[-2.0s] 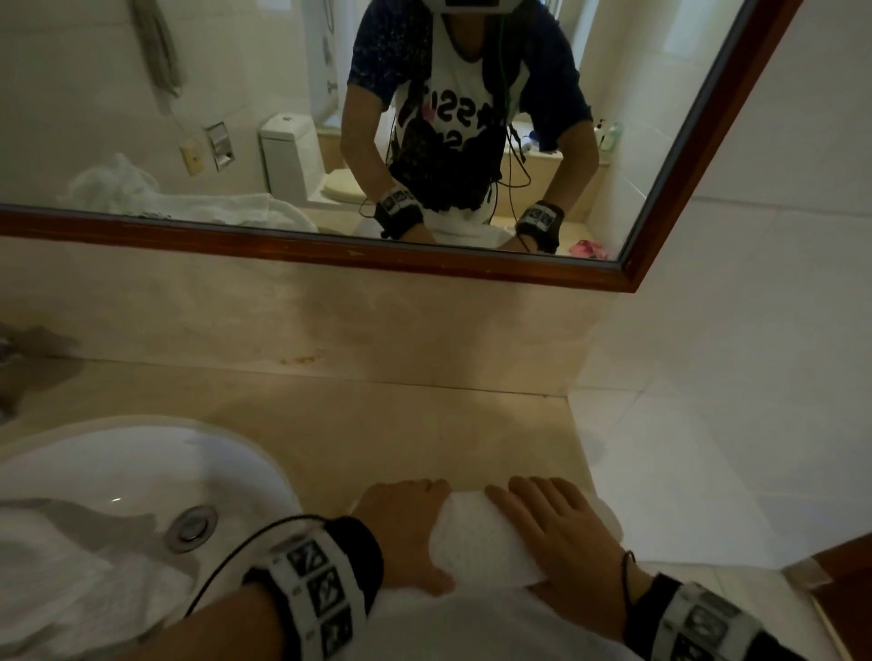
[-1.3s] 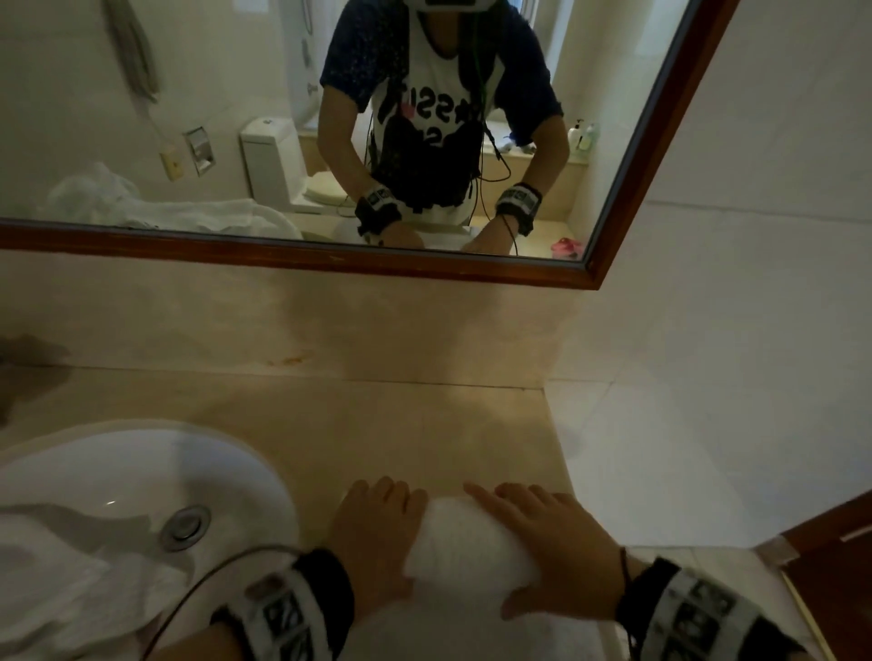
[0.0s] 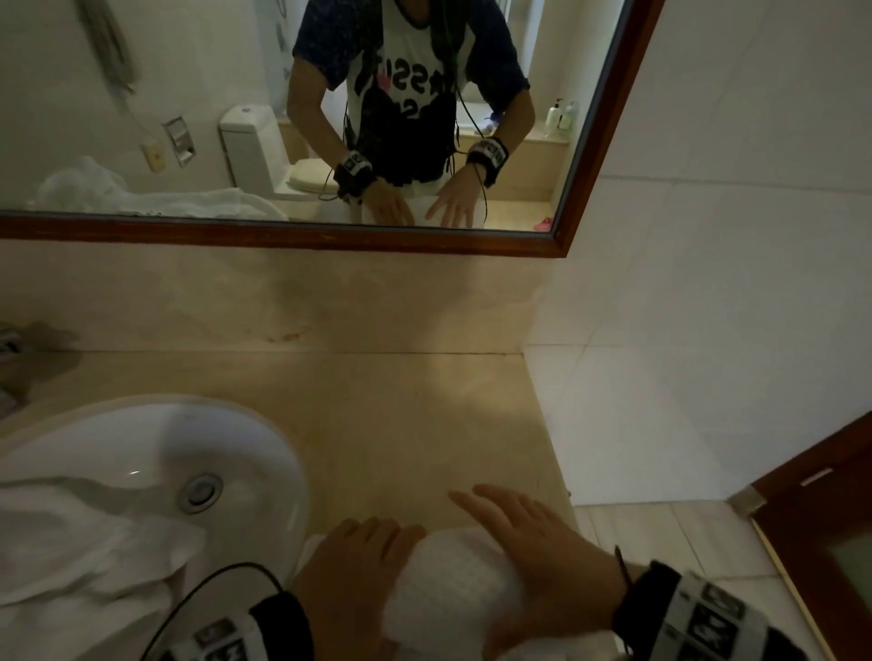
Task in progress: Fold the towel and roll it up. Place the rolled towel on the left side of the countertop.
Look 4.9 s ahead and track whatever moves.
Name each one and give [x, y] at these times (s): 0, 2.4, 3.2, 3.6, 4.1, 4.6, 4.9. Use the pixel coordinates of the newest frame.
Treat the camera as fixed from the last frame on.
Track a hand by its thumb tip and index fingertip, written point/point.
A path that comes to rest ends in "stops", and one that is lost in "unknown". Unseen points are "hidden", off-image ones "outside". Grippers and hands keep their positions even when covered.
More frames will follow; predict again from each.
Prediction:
white hand towel: [452, 593] hidden outside outside outside outside outside

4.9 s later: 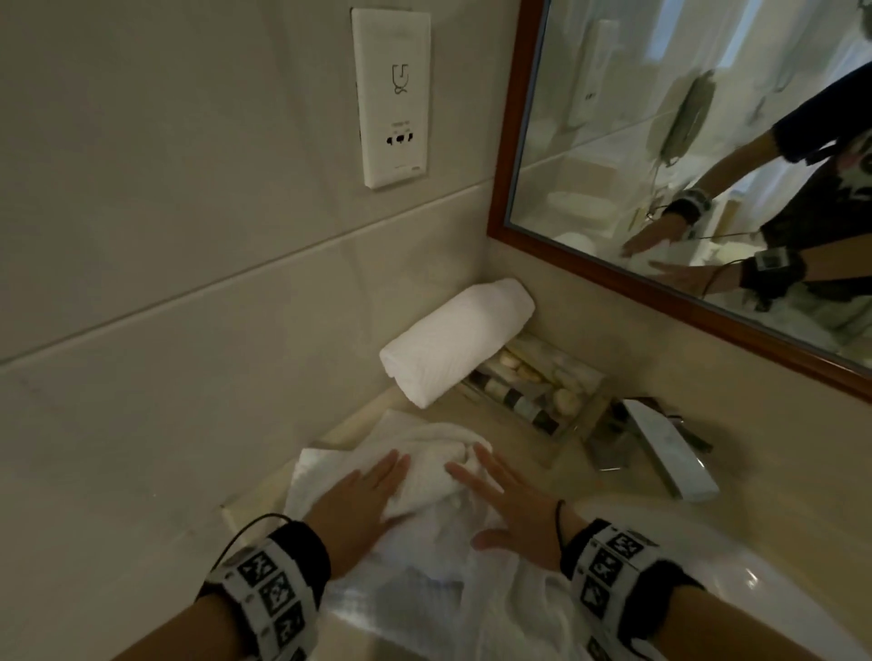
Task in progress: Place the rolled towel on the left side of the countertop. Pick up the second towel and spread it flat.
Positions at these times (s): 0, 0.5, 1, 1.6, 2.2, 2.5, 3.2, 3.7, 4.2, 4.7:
white waffle-textured towel: [518, 606] [538, 659] outside hidden hidden hidden hidden hidden hidden hidden
left hand: [434, 510]/[401, 445] [484, 505]/[477, 445] outside/[762, 649] unknown
right hand: [466, 542]/[449, 462] [538, 564]/[524, 543] outside unknown

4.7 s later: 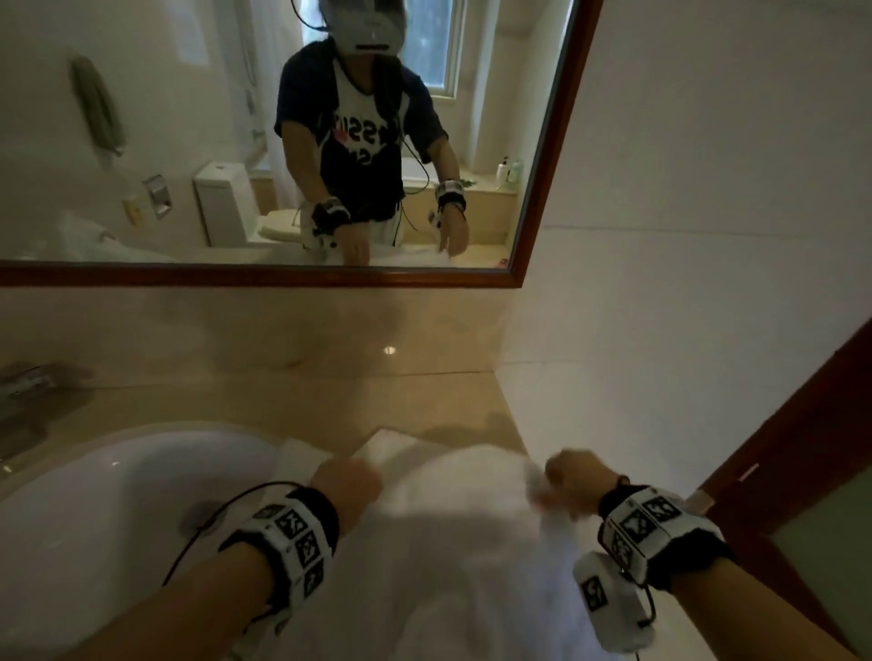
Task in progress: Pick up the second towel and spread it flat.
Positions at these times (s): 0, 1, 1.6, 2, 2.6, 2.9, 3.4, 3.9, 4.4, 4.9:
white waffle-textured towel: [443, 566] [438, 459] [424, 471] [411, 455] [399, 450] [397, 454] [393, 473] [348, 457] [411, 437] [424, 439]
left hand: [385, 492]/[380, 509] [340, 403]/[342, 389] [388, 518]/[385, 456] [379, 506]/[362, 421] [315, 450]/[303, 445] [347, 415]/[325, 375] [297, 424]/[248, 403] [223, 361]/[236, 332] [392, 341]/[396, 318] [378, 377]/[384, 358]
right hand: [524, 483]/[557, 496] [521, 385]/[529, 373] [452, 434]/[460, 409] [427, 423]/[432, 399] [400, 461]/[407, 415] [404, 461]/[410, 397] [399, 467]/[402, 410] [328, 466]/[338, 416] [412, 407]/[422, 399] [441, 390]/[456, 419]

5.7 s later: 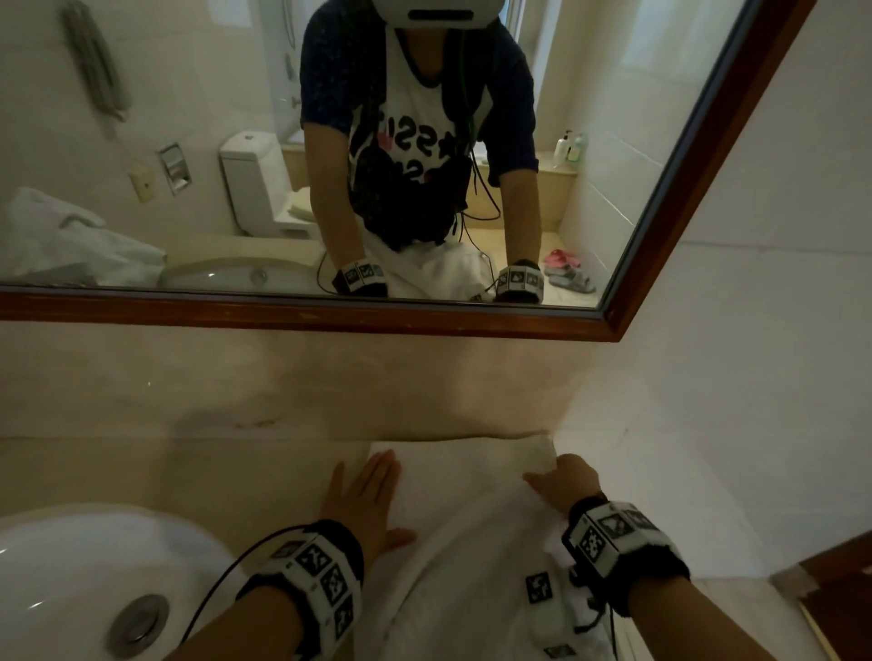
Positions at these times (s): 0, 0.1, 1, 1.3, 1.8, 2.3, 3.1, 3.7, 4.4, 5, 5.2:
white waffle-textured towel: [463, 552] [462, 553] [445, 660] outside outside [382, 627] outside outside outside outside outside
left hand: [437, 522]/[393, 459] [409, 531]/[386, 464] [411, 585]/[384, 525] [384, 597]/[379, 531] [459, 575]/[437, 591] [196, 556]/[178, 540] outside outside outside unknown
right hand: [524, 472]/[549, 477] [531, 484]/[550, 499] [499, 641]/outside [584, 609]/[586, 635] [405, 618]/[387, 566] [487, 611]/[487, 534] outside outside outside outside outside

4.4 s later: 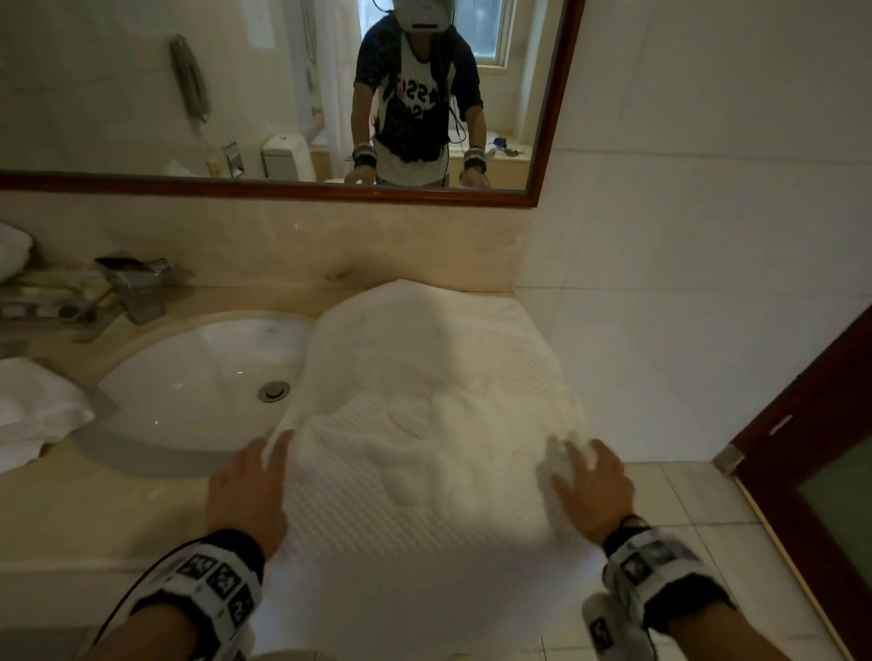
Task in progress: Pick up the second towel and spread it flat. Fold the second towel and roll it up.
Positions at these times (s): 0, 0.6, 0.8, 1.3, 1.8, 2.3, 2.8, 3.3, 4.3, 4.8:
white waffle-textured towel: [425, 470] [412, 433] [426, 399] [427, 353] [422, 347] [411, 343] [412, 340] [414, 377] [406, 367] [414, 384]
left hand: [287, 516]/[286, 437] [371, 463]/[362, 434] [413, 387]/[402, 362] [375, 365]/[367, 350] [369, 315]/[369, 282] [349, 277]/[350, 268] [399, 329]/[387, 308] [396, 373]/[388, 328] [307, 317]/[297, 313] [364, 288]/[368, 266]
right hand: [547, 467]/[565, 442] [468, 443]/[492, 397] [469, 400]/[487, 351] [446, 364]/[444, 331] [453, 363]/[449, 331] [447, 385]/[444, 328] [447, 354]/[452, 313] [449, 370]/[452, 326] [425, 348]/[435, 318] [422, 376]/[426, 340]

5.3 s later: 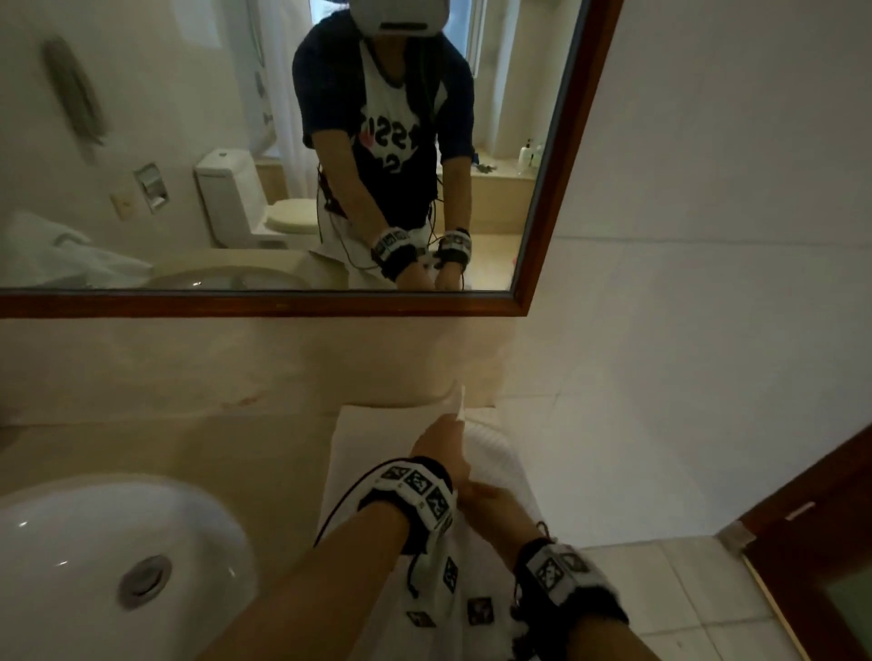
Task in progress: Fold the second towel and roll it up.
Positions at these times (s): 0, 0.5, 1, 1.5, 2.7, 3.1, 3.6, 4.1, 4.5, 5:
white waffle-textured towel: [429, 545] [437, 491] [443, 494] [436, 541] [427, 524] [426, 565] outside outside outside outside
left hand: [461, 445]/[460, 401] [476, 436]/[474, 407] [425, 457]/[391, 422] [370, 485]/[353, 449] [358, 501]/[354, 462] [377, 526]/[336, 470] [361, 598]/[329, 546] outside outside outside
right hand: [454, 489]/[447, 492] [490, 412]/[488, 435] [486, 411]/[503, 426] [491, 498]/[508, 516] [487, 428]/[502, 420] [466, 511]/[492, 524] [520, 583]/[517, 578] outside outside outside

